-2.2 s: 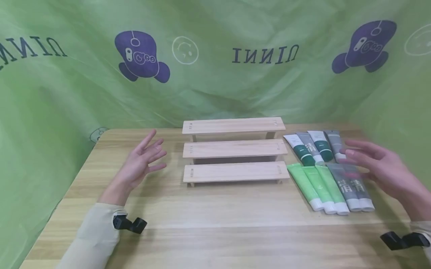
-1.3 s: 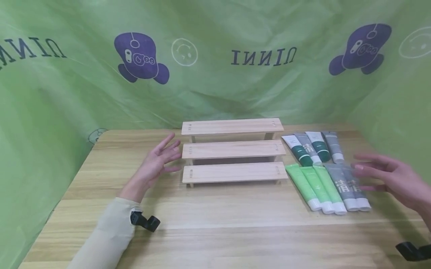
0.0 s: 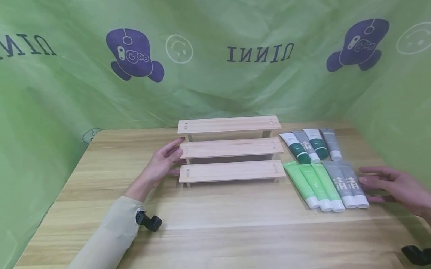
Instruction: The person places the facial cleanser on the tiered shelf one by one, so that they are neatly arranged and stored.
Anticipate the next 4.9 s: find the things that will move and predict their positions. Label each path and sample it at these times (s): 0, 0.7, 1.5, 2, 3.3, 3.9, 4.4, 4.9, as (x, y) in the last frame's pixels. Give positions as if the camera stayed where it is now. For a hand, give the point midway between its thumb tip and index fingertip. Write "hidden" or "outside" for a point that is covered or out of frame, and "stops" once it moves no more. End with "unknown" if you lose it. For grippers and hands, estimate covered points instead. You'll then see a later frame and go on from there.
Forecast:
gray facial cleanser tube: (353, 185) (353, 185) (354, 185) (357, 187) (362, 173) (330, 161) (304, 155) (278, 148)
right hand: (363, 177) (358, 178) (357, 177) (362, 180) (369, 172) (336, 162) (310, 155) (283, 148)

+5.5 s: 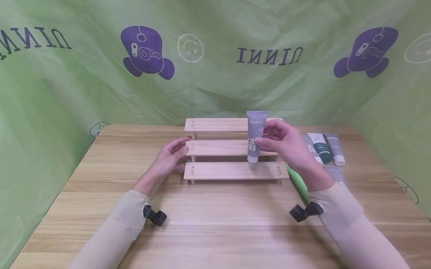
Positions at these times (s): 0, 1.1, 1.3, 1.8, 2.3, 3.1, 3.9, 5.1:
gray facial cleanser tube: (255, 136) (215, 108) (213, 105) (205, 101) stops
right hand: (258, 135) (218, 106) (215, 102) (207, 98) (205, 100) (205, 103) (217, 112) (294, 168)

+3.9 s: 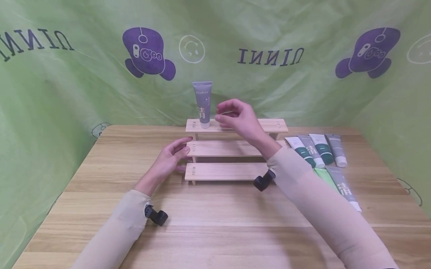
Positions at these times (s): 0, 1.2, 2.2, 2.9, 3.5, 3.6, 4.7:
right hand: (218, 113) (295, 169) (353, 185) (362, 181) (352, 181) (353, 180) (347, 180)

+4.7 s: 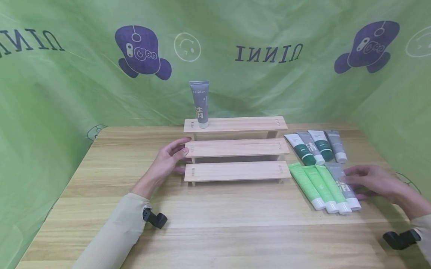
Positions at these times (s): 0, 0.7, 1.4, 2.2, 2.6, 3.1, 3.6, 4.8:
gray facial cleanser tube: (344, 187) (343, 187) (343, 186) (349, 185) (351, 185) (353, 184) (353, 178) (316, 157)
right hand: (348, 177) (347, 178) (348, 178) (354, 178) (356, 179) (357, 180) (358, 175) (322, 153)

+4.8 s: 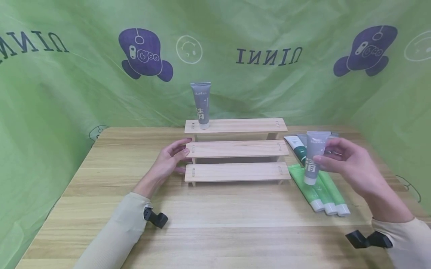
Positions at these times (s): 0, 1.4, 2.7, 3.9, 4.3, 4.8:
gray facial cleanser tube: (315, 158) (269, 133) (245, 103) (239, 105) stops
right hand: (321, 154) (272, 128) (249, 99) (243, 100) (244, 101) (253, 107)

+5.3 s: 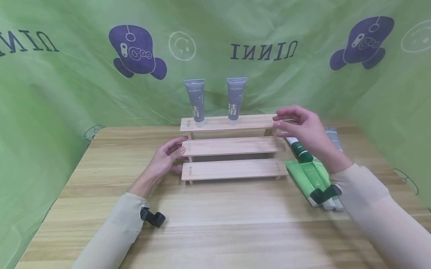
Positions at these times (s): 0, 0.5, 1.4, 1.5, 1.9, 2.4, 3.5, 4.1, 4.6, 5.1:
right hand: (277, 119) (301, 145) (335, 173) (337, 174) (338, 177) (336, 179) (330, 182) (332, 181) (335, 181) (340, 181)

